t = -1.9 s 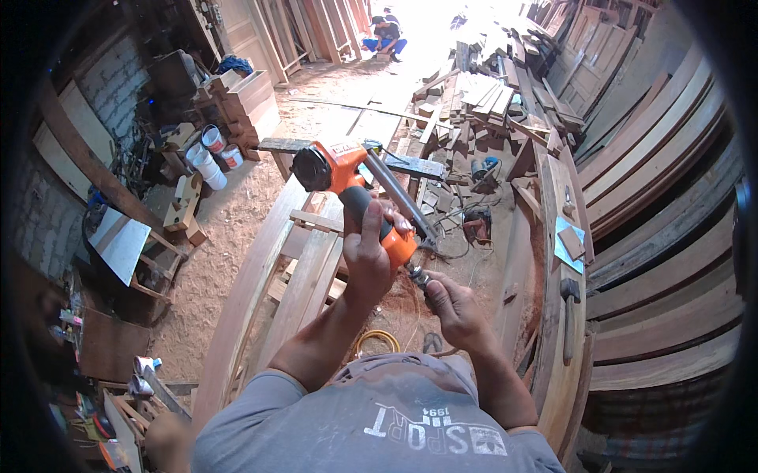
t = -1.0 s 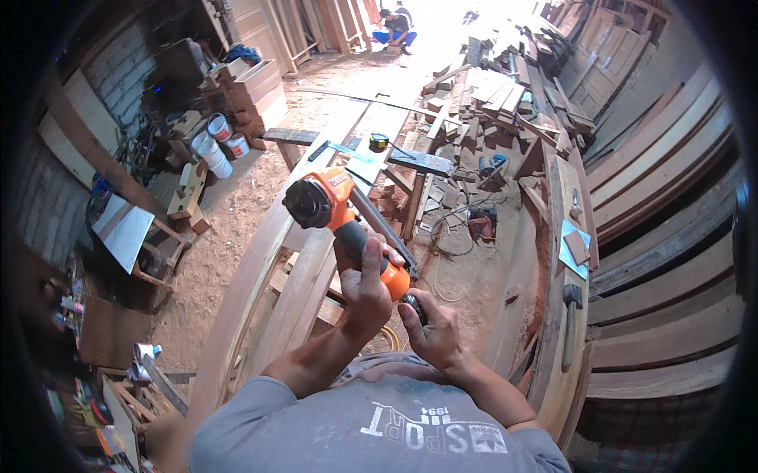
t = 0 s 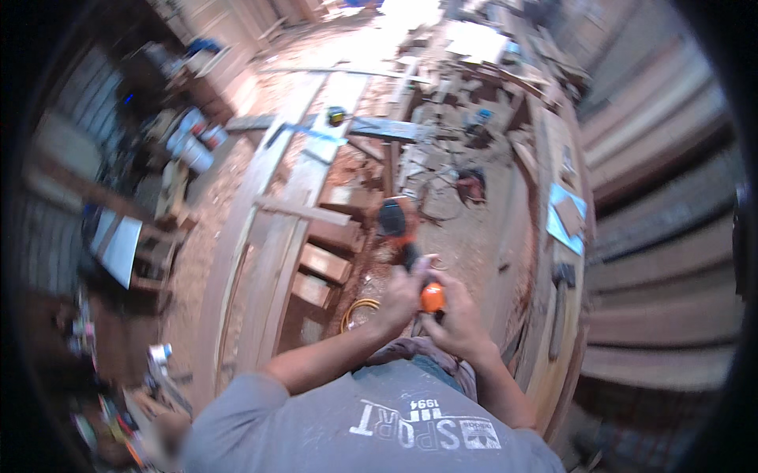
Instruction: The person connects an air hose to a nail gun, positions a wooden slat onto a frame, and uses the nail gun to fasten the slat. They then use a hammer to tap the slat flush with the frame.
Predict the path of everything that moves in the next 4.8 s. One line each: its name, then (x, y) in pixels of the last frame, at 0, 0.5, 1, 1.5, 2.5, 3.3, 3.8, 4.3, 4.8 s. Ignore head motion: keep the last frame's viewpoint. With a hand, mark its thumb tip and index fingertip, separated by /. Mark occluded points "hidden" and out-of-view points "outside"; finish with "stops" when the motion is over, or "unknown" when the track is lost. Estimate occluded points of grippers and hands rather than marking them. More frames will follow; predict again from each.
orange nail gun: (410, 246) (485, 199) (532, 121) (563, 178) (563, 195) (464, 148) hidden hidden hidden
yellow air hose: (359, 307) (451, 293) (501, 302) (509, 308) hidden hidden (362, 260) stops
left hand: (426, 268)/(430, 267) (417, 252)/(410, 241) (297, 241)/(282, 220) (297, 240)/(281, 224) (307, 234)/(293, 226) (307, 230)/(294, 223) (306, 225)/(295, 219) (298, 218)/(296, 217) (297, 216)/(296, 217)
right hand: (427, 312)/(438, 267) (497, 235)/(500, 214) (544, 176)/(563, 160) (565, 228)/(580, 202) (564, 229)/(585, 218) (332, 219)/(319, 193) (324, 219)/(316, 203) stops

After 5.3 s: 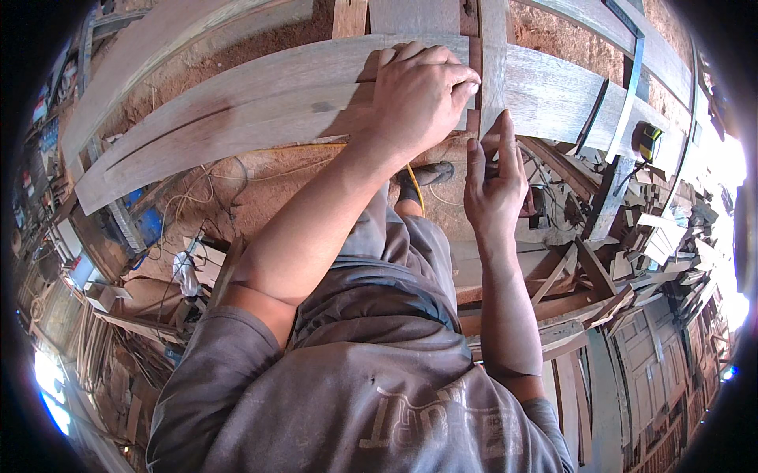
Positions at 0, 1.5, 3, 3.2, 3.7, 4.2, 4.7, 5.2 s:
short wooden slat: (494, 85) (494, 84) (495, 84) (496, 83) (491, 91) (498, 100) (522, 134) (516, 145)
long thin wooden slat: (302, 91) (298, 93) (293, 92) (293, 92) (290, 91) (302, 87) (323, 86) (346, 47)
left hand: (473, 86)/(471, 78) (474, 88)/(472, 82) (478, 120)/(484, 90) (481, 122)/(485, 90) (480, 120)/(484, 91) (482, 130)/(491, 100) (508, 158)/(517, 131) (500, 163)/(518, 140)
right hand: (475, 147)/(506, 113) (474, 148)/(507, 114) (473, 150)/(507, 116) (472, 149)/(506, 116) (514, 130)/(522, 92) (521, 128)/(522, 96) (535, 162)/(542, 136) (523, 174)/(537, 152)

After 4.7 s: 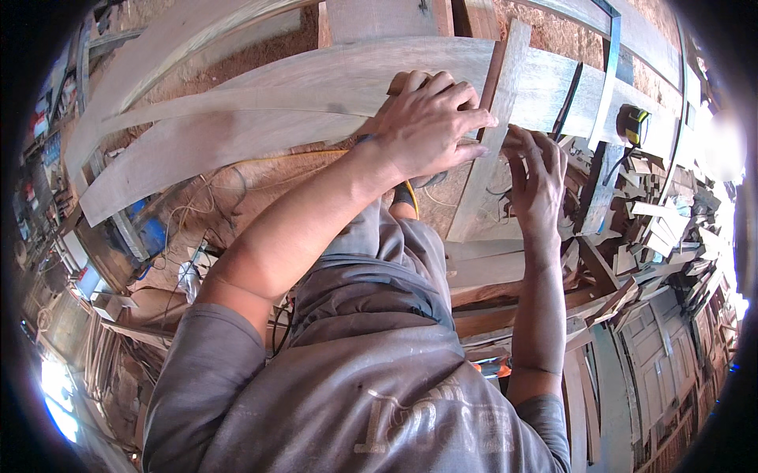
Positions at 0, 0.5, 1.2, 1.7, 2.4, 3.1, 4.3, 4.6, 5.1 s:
orange nail gun: (495, 370) (495, 370) (495, 370) (495, 370) (493, 367) (532, 358) (534, 217) stops
yellow air hose: (412, 196) (412, 196) (412, 196) (412, 196) (404, 277) (383, 288) (394, 274) (395, 272) (400, 269)
short wooden slat: (495, 128) (490, 139) (476, 144) (478, 146) (442, 140) (476, 141) stops
long thin wooden slat: (296, 98) (314, 60) (337, 18) (338, 21) (361, 34) (340, 15) stops
left hand: (482, 152)/(489, 124) (474, 158)/(490, 134) (460, 154)/(484, 132) (458, 155)/(480, 132) (436, 121)/(465, 101) (462, 149)/(480, 126) stops
right hand: (513, 155)/(517, 128) (502, 168)/(514, 145) (485, 169)/(503, 150) (487, 237)/(514, 226) (484, 354)/(489, 367) (516, 354)/(533, 351) (508, 213)/(503, 227) (507, 212)/(503, 229) (505, 213)/(505, 222)

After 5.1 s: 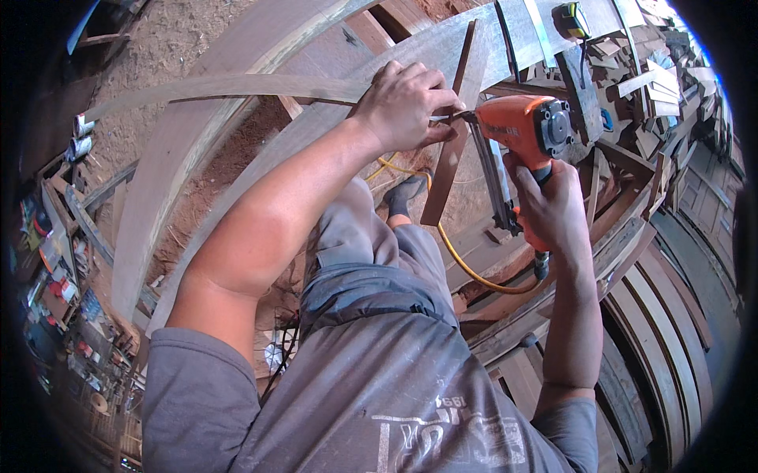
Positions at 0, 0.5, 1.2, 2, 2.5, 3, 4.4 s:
orange nail gun: (522, 156) (541, 172) (520, 177) (528, 180) (535, 175) (531, 173) (555, 268)
yellow air hose: (454, 255) (458, 259) (455, 260) (455, 259) (456, 263) (465, 252) (449, 285)
left hand: (451, 131)/(456, 106) (455, 137)/(456, 106) (453, 132)/(456, 105) (449, 132)/(456, 106) (453, 134)/(456, 105) (452, 130)/(454, 103) (428, 124)/(441, 92)
right hand: (511, 165)/(516, 171) (518, 172)/(521, 173) (502, 175)/(507, 175) (508, 180)/(514, 178) (514, 170)/(518, 168) (509, 162)/(514, 164) (529, 233)/(529, 234)

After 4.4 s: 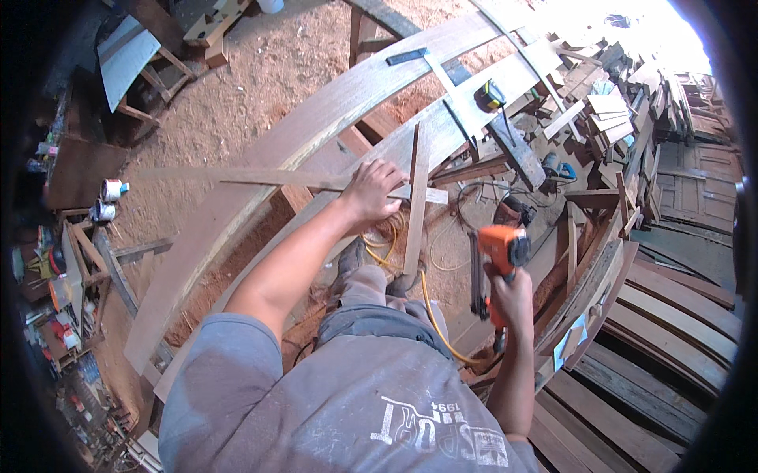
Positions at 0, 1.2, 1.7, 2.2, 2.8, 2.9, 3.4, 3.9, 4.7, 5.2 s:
orange nail gun: (500, 267) (490, 325) (480, 226) (489, 212) (500, 236) (498, 238) (472, 245) (459, 229) (453, 217) (454, 216)
yellow air hose: (431, 317) (411, 292) (428, 305) (429, 294) (430, 302) (429, 305) (425, 310) (420, 300) (422, 293) (422, 292)
short wooden slat: (418, 196) (426, 195) (422, 188) (424, 192) (422, 207) (418, 202) (403, 209) (400, 199) (398, 198) hidden
long thin wooden slat: (296, 179) (307, 178) (299, 177) (306, 177) (317, 166) (319, 160) (325, 133) (331, 127) (335, 131) hidden
left hand: (399, 204)/(404, 179) (406, 184)/(400, 177) (408, 186)/(394, 176) (408, 207)/(402, 184) (402, 212)/(401, 191) (399, 209)/(399, 186) (398, 180)/(391, 158) (400, 171)/(391, 141) (403, 175)/(390, 142) unknown
right hand: (491, 266)/(494, 270) (484, 322)/(488, 321) (470, 229)/(475, 231) (481, 214)/(483, 224) (490, 239)/(487, 243) (486, 243)/(485, 245) (460, 248)/(465, 254) (446, 230)/(453, 237) (441, 221)/(450, 228) (441, 222)/(450, 225)

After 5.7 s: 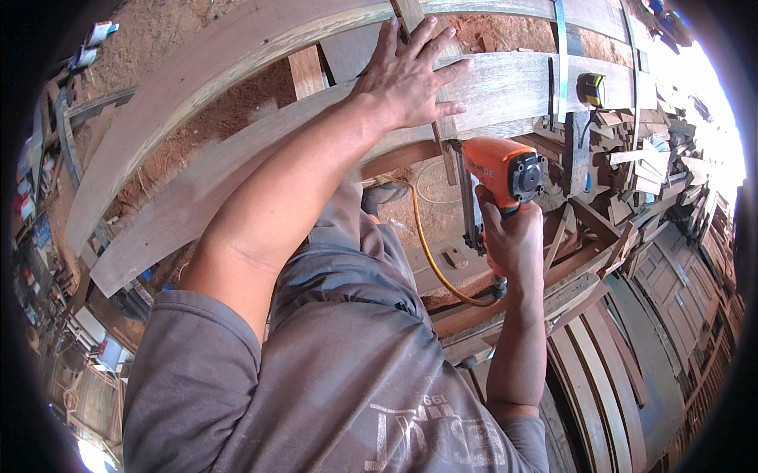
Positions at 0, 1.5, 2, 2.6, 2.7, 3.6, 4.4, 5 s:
orange nail gun: (499, 192) (500, 209) (519, 284) (470, 389) (462, 393) (398, 416) (391, 277) (413, 338)
yellow air hose: (428, 257) (428, 264) (434, 292) (450, 297) (448, 294) (385, 378) (401, 229) (447, 290)
short wooden slat: hidden (450, 143) (440, 157) (440, 157) (440, 157) hidden hidden hidden
right hand: (484, 192)/(486, 195) (482, 205)/(484, 202) (495, 266)/(500, 258) (456, 370)/(459, 373) (446, 376)/(450, 382) (386, 393)/(390, 408) (368, 271)/(373, 269) (446, 359)/(451, 362)

